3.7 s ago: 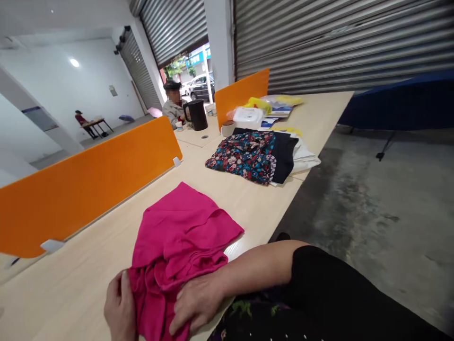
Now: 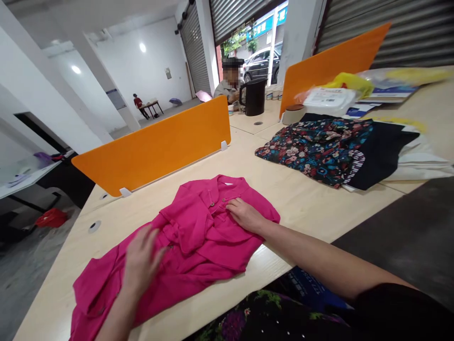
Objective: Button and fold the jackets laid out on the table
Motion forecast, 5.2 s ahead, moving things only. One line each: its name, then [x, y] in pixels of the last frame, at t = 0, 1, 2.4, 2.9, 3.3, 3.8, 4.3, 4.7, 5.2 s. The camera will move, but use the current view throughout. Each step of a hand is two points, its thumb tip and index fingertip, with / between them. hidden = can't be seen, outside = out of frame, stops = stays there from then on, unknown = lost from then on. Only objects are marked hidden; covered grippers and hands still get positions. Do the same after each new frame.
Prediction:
pink buttoned jacket: [184, 246] [174, 256] [194, 243] [191, 230] [193, 231] [195, 229] [195, 233] [196, 237] [198, 247]
right hand: [229, 210]/[224, 211] [199, 240]/[192, 239] [191, 209]/[184, 200] [257, 156]/[253, 162] [210, 180]/[209, 175] [191, 192]/[192, 182] [215, 227]/[208, 219] [238, 294]/[225, 274] [242, 271]/[237, 272]

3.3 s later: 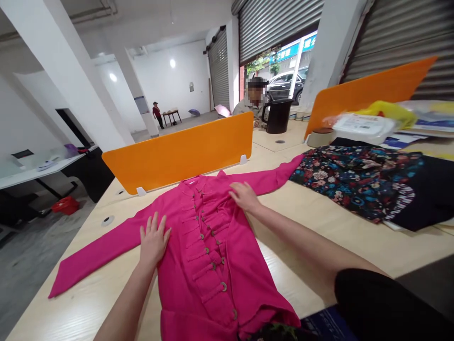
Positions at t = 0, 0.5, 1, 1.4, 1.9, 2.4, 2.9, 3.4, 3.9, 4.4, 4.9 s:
pink buttoned jacket: [206, 242] [206, 240] [208, 243] [213, 248] [215, 260] [216, 263] [217, 261] [219, 263] [218, 262] [220, 259] [211, 252]
left hand: [169, 229]/[165, 216] [183, 219]/[177, 208] [188, 237]/[183, 224] [208, 331]/[208, 294] outside/[211, 310] outside outside outside outside [137, 322]/[127, 329] [91, 278]/[78, 289]
right hand: [230, 191]/[228, 186] [206, 201]/[208, 190] [231, 241]/[224, 231] [260, 325]/[243, 297] [263, 297]/[257, 298] [298, 326]/[287, 321] [305, 312]/[305, 299] [317, 334]/[310, 306] [312, 293]/[308, 298] [309, 273]/[311, 277] [318, 247]/[321, 251]

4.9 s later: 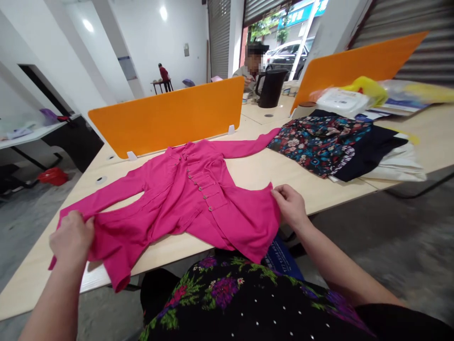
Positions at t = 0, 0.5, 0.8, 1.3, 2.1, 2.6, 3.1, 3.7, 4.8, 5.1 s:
pink buttoned jacket: [192, 194] [191, 196] [188, 200] [192, 201] [195, 204] [198, 205] [198, 201] [199, 202] [198, 204] [196, 204]
left hand: [91, 212]/[80, 220] [181, 223]/[184, 217] [165, 274]/[176, 274] [79, 269]/[73, 279] [171, 273]/[176, 267] [176, 257]/[173, 230] [170, 268]/[185, 248] [207, 221]/[207, 205] [211, 205]/[208, 189] [200, 215]/[198, 199]
right hand: [273, 190]/[275, 194] [216, 230]/[210, 218] [216, 235]/[209, 215] [185, 277]/[176, 270] [192, 223]/[187, 227] [217, 237]/[203, 214] [226, 252]/[210, 238] [234, 231]/[232, 233] [244, 258]/[238, 259] [230, 266]/[223, 264]

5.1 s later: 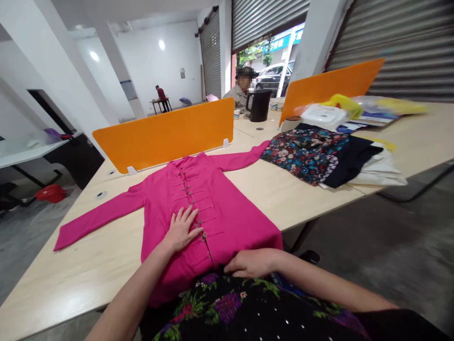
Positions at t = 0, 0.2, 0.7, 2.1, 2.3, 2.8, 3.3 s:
left hand: [200, 227]/[197, 210] [169, 202]/[166, 193] [162, 188]/[156, 183] [168, 230]/[165, 213] [180, 272]/[177, 246] [175, 291]/[173, 259] [169, 188]/[170, 184]
right hand: [230, 278]/[224, 277] [221, 195]/[215, 191] [193, 174]/[196, 168] [194, 194]/[196, 182] [202, 215]/[201, 199] [218, 253]/[212, 228] unknown

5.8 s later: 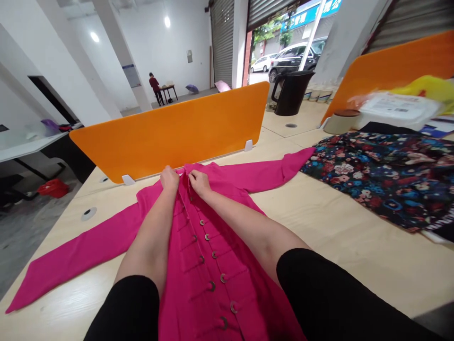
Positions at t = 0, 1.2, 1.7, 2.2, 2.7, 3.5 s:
pink buttoned jacket: [206, 244] [208, 249] [211, 255] [210, 257] [207, 255] [203, 261]
left hand: [178, 172]/[172, 170] [178, 196]/[169, 188] [187, 230]/[184, 214] [186, 226]/[183, 212] [186, 226]/[183, 212] [205, 241]/[200, 227]
right hand: [189, 175]/[187, 179] [190, 192]/[191, 182] [197, 191]/[197, 186] [199, 214]/[198, 213] [199, 232]/[200, 222] [208, 240]/[204, 228]

